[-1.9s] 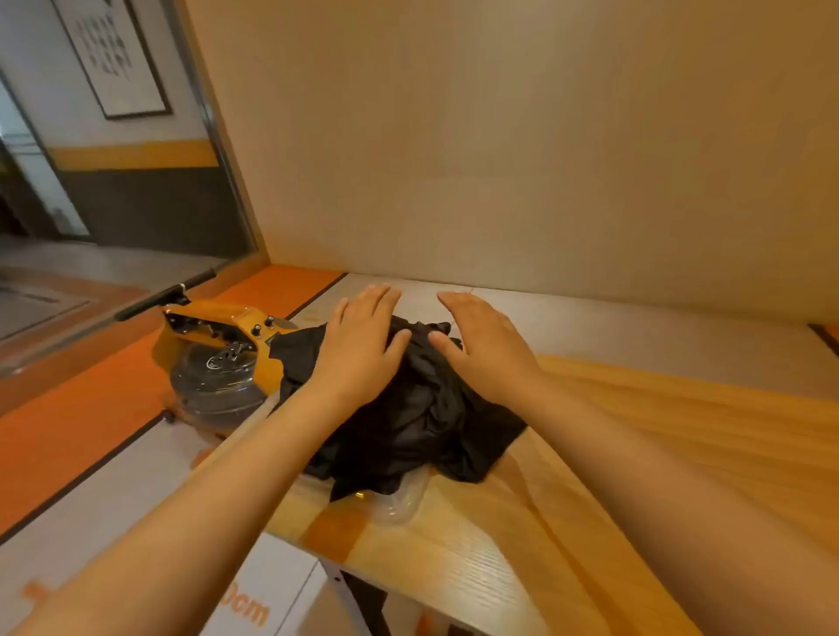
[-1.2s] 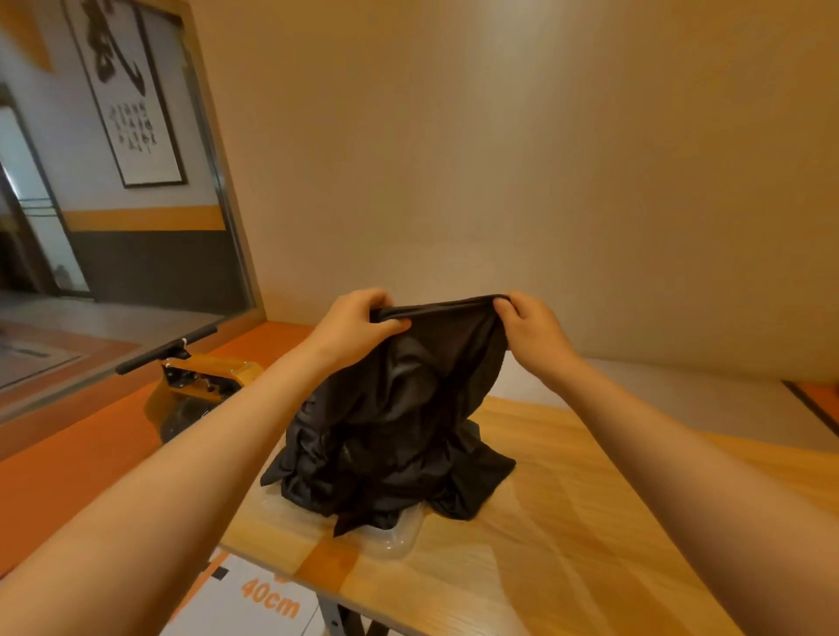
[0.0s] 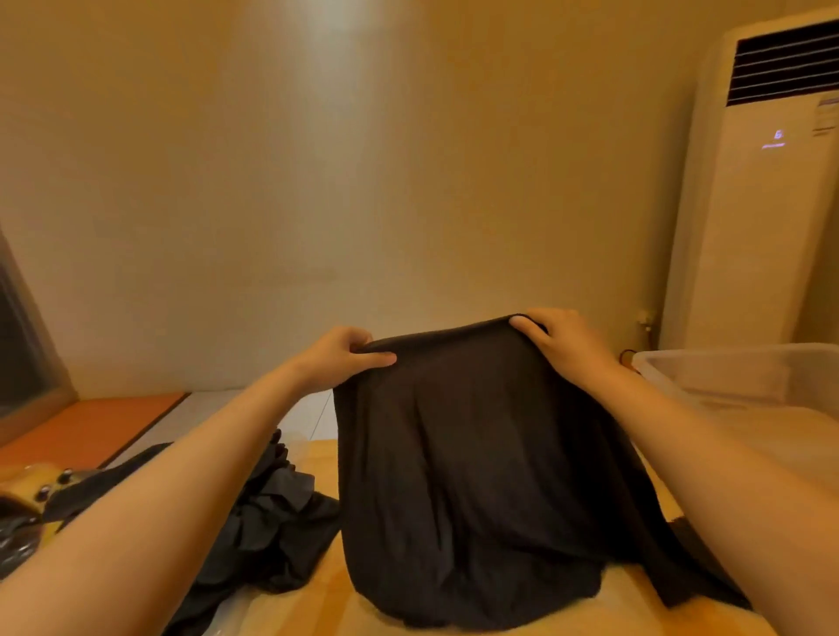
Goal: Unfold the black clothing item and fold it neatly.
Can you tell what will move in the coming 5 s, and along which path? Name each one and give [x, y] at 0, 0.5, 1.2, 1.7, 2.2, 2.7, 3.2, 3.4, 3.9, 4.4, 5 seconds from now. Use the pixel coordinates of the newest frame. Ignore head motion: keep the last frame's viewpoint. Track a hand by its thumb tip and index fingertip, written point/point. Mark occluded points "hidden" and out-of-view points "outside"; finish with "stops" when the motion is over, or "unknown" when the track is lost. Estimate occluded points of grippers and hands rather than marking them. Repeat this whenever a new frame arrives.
black sleeveless shirt: [478, 479] [384, 282] [430, 516] [451, 517] [464, 535] [510, 474] [470, 357] [454, 306] [463, 320] [462, 427] [441, 268]
left hand: [395, 356]/[374, 371] [319, 208]/[306, 214] [472, 635]/[471, 597] [356, 562]/[366, 502] [363, 608]/[378, 603] [318, 452]/[326, 444] [304, 264]/[308, 269] [269, 169]/[276, 173] [202, 68]/[209, 76] [299, 297]/[297, 297] [274, 197]/[268, 173]
right hand: [513, 316]/[516, 335] [465, 167]/[458, 194] outside/[436, 564] [549, 623]/[534, 609] [668, 614]/[646, 583] [643, 411]/[629, 402] [617, 212]/[610, 217] [644, 118]/[630, 128] [717, 1]/[696, 17] [577, 259]/[581, 266] [589, 116]/[588, 126]

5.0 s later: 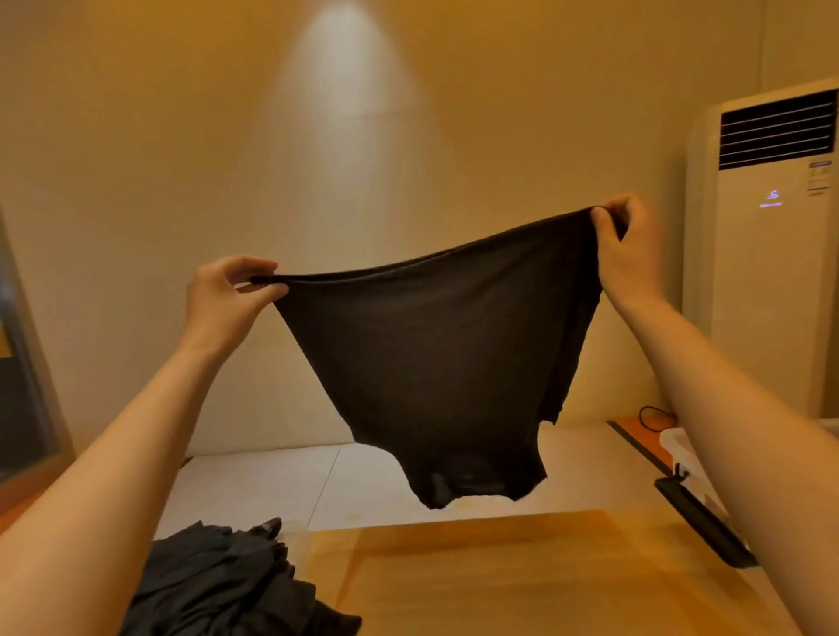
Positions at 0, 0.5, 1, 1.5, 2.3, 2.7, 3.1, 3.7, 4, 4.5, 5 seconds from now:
black sleeveless shirt: [452, 361] [476, 549] outside outside outside outside outside outside outside outside outside
left hand: [283, 288]/[277, 266] [236, 520]/[251, 507] outside outside outside outside outside outside outside [219, 581]/[224, 567] outside
right hand: [596, 207]/[595, 215] [662, 422]/[656, 433] outside outside outside outside outside [547, 563]/[542, 552] [554, 559]/[559, 555] [668, 531]/[654, 532] outside

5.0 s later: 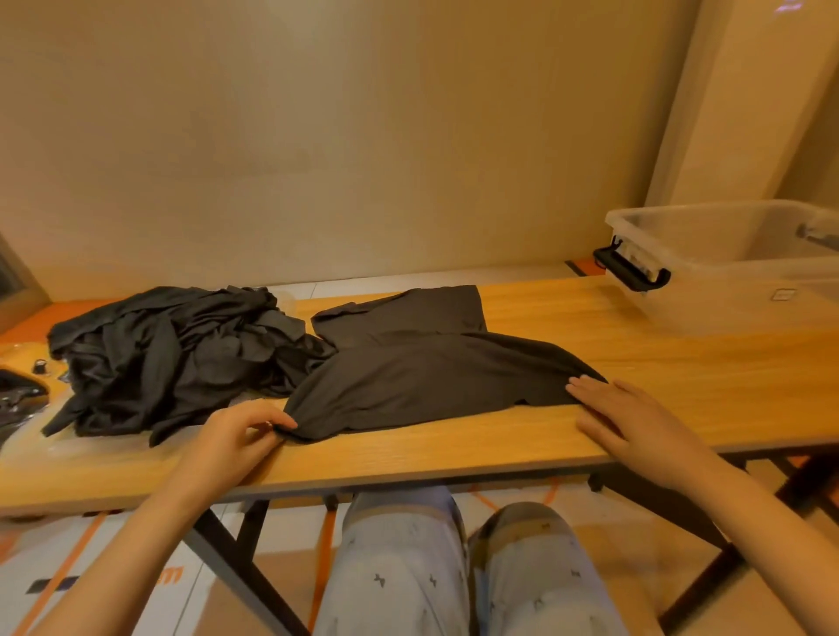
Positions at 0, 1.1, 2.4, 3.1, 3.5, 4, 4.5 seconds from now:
black sleeveless shirt: [433, 367] [438, 352] [412, 262] [455, 380] [481, 431] [492, 443] [471, 387]
left hand: [277, 438]/[302, 425] [271, 326]/[289, 318] [187, 240]/[201, 232] [218, 404]/[238, 391] [200, 436]/[220, 429] [209, 409]/[230, 411] [286, 302]/[297, 305]
right hand: [572, 419]/[562, 381] [595, 326]/[580, 329] [632, 192]/[620, 177] [765, 352]/[735, 348] [815, 398]/[809, 391] [800, 377]/[786, 358] [640, 278]/[627, 276]

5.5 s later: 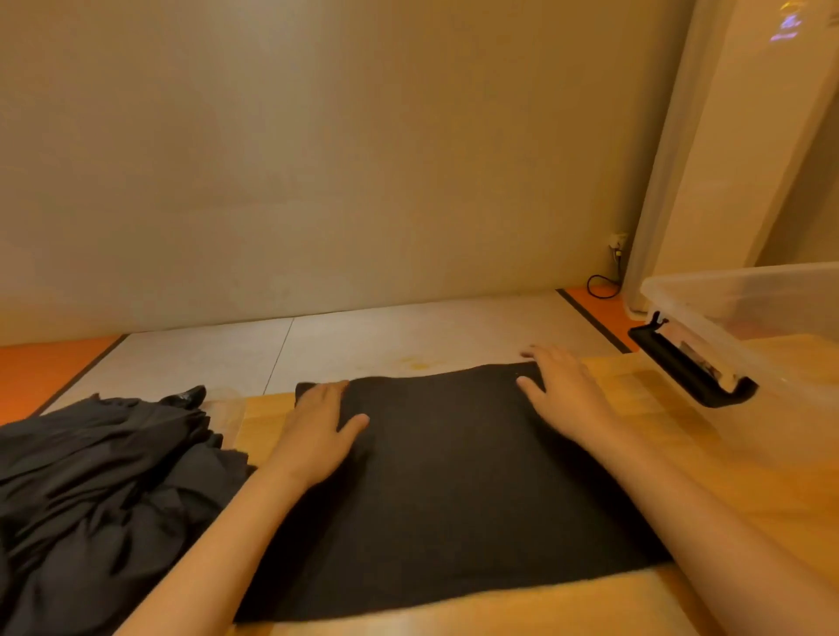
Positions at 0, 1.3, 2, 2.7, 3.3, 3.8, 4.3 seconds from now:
black sleeveless shirt: [446, 492] outside outside outside [496, 533] [504, 582] [500, 572]
left hand: [364, 411]/[344, 373] outside outside [1, 579]/[26, 588] [333, 312]/[331, 298] [431, 542]/[373, 476] [443, 461]/[417, 402]
right hand: [518, 374]/[522, 343] outside outside outside/[828, 558] [723, 441]/[704, 445] [569, 517]/[537, 469] [569, 537]/[573, 471]

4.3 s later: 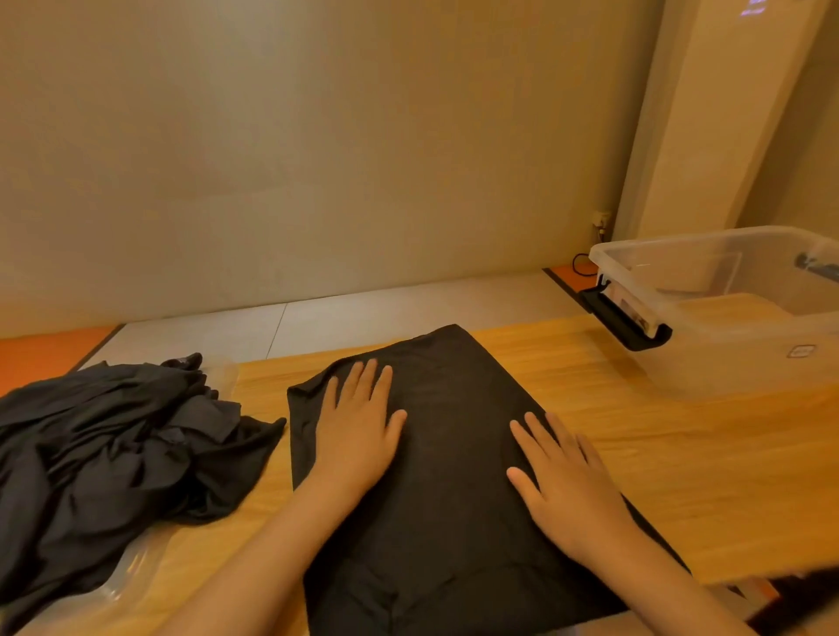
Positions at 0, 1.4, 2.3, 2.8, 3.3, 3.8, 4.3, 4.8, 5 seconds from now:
black sleeveless shirt: [452, 485] [395, 451] [383, 498] [396, 496] [401, 496] [396, 477] [392, 477] [399, 465] [404, 462]
left hand: [406, 400]/[385, 354] [357, 461]/[334, 413] [377, 600]/[362, 500] [334, 496]/[328, 443] [369, 409]/[368, 374] [356, 394]/[339, 362] [336, 370]/[317, 350] [362, 378]/[338, 351] [362, 380]/[340, 352]
right hand: [508, 454]/[515, 405] [436, 431]/[444, 394] [416, 546]/[422, 480] [451, 461]/[443, 419] [401, 404]/[395, 376] [403, 382]/[413, 350] [402, 383]/[412, 353] [402, 384]/[413, 353] [404, 374]/[415, 347]

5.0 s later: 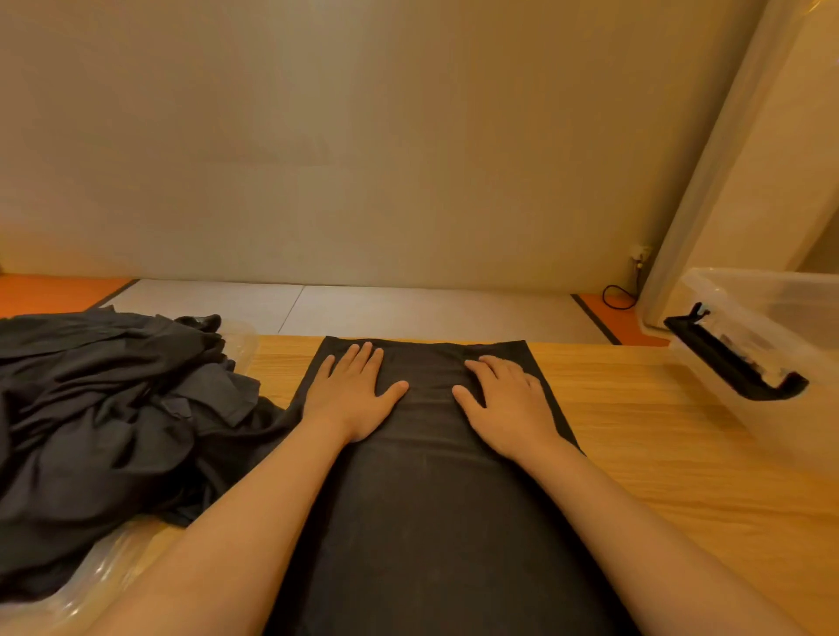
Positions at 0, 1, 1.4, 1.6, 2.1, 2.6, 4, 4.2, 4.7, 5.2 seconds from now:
black sleeveless shirt: [439, 485] [439, 494] [435, 524] [432, 507] [428, 568] [431, 569] [433, 589] [432, 591] [436, 595] [435, 575]
left hand: [403, 379]/[379, 343] [397, 369]/[374, 328] [414, 526]/[382, 432] [406, 478]/[390, 412] outside/[319, 584] outside/[284, 621] outside outside outside outside/[276, 603]
right hand: [456, 381]/[469, 352] [507, 371]/[525, 342] [483, 482]/[493, 423] [483, 456]/[489, 407] outside/[527, 547] outside outside outside outside outside

